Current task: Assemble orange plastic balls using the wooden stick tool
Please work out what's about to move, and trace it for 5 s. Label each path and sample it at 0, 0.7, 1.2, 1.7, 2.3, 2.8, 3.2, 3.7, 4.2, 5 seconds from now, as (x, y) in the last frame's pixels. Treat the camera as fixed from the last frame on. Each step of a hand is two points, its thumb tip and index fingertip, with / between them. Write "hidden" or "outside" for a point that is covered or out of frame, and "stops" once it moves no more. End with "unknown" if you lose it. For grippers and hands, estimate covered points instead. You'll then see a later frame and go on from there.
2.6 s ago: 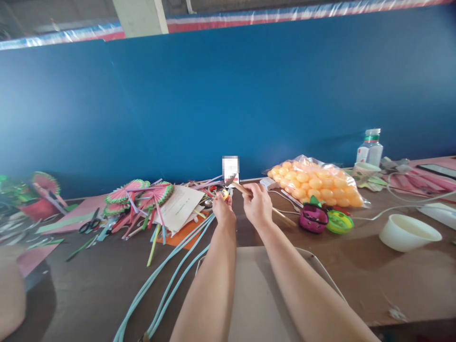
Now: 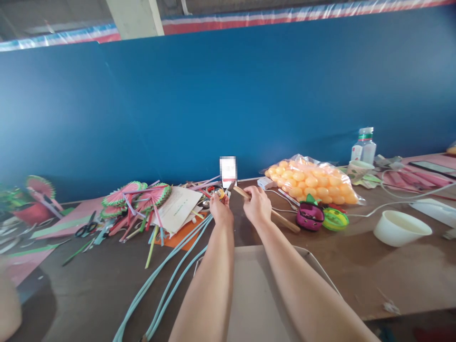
wooden-handled hammer: (262, 207) (271, 224) (268, 223) stops
orange plastic ball: (221, 194) (226, 190) (234, 188) (238, 190) (239, 192) (234, 195) (236, 196) (235, 197) (235, 197) (230, 199)
left hand: (215, 193)/(215, 192) (218, 190)/(222, 188) (223, 186)/(230, 182) (239, 186)/(235, 184) (234, 186)/(235, 186) (227, 189)/(232, 191) (232, 191)/(234, 193) (231, 193)/(234, 194) (231, 193)/(233, 194) (226, 194)/(228, 195)
right hand: (248, 198)/(243, 192) (248, 211)/(244, 208) (244, 189)/(239, 186) (243, 188)/(239, 185) (246, 187)/(242, 186) (260, 158)/(257, 156) (308, 201)/(307, 202) (314, 215)/(310, 218) unknown

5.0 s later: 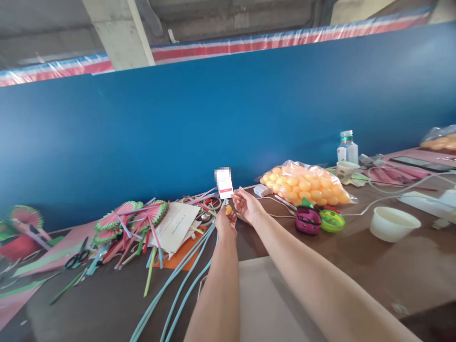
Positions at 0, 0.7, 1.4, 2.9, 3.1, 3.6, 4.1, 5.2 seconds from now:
right hand: (237, 191)/(237, 193) (236, 198)/(237, 197) (231, 205)/(232, 203) (231, 206)/(233, 206) stops

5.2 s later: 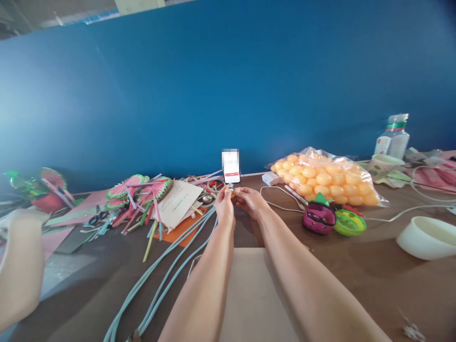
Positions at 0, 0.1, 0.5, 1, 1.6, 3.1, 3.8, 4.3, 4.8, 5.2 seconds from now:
wooden-handled hammer: hidden hidden hidden hidden (268, 220) (266, 201) stops
orange plastic ball: (232, 195) (233, 195) (232, 195) (233, 195) (229, 191) (225, 195) stops
left hand: (228, 188)/(227, 184) (228, 188)/(227, 184) (228, 189)/(229, 185) (228, 189)/(228, 185) (226, 186)/(226, 186) (218, 191)/(218, 190) stops
right hand: (232, 190)/(236, 192) (231, 190)/(237, 192) (232, 191)/(238, 193) (231, 190)/(238, 193) (245, 208)/(248, 203) (245, 192)/(239, 187) stops

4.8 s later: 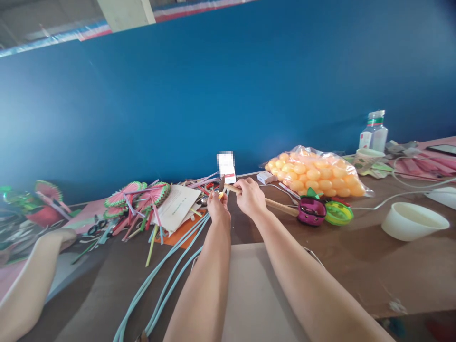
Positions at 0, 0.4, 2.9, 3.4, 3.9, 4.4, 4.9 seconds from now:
wooden-handled hammer: (260, 199) (258, 199) (268, 217) stops

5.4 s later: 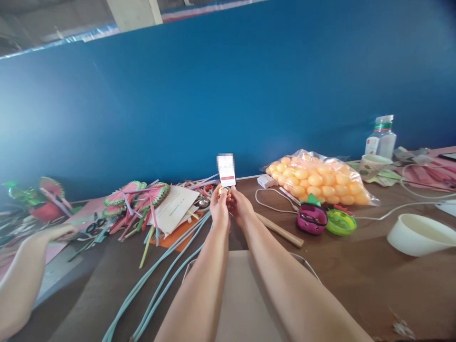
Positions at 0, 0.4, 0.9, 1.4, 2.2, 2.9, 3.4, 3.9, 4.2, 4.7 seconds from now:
orange plastic ball: (223, 193) (225, 194) (226, 196) (227, 201) stops
left hand: (225, 188)/(221, 185) (223, 188)/(222, 184) (221, 190)/(224, 191) (223, 196)/(225, 197) stops
right hand: (230, 186)/(228, 192) (227, 188)/(227, 192) (234, 189)/(232, 193) (237, 190)/(237, 191) (324, 207)/(318, 210) (320, 217)/(313, 216) (318, 212)/(316, 215) (317, 215)/(316, 218) (318, 217)/(314, 219) (294, 181)/(296, 181)

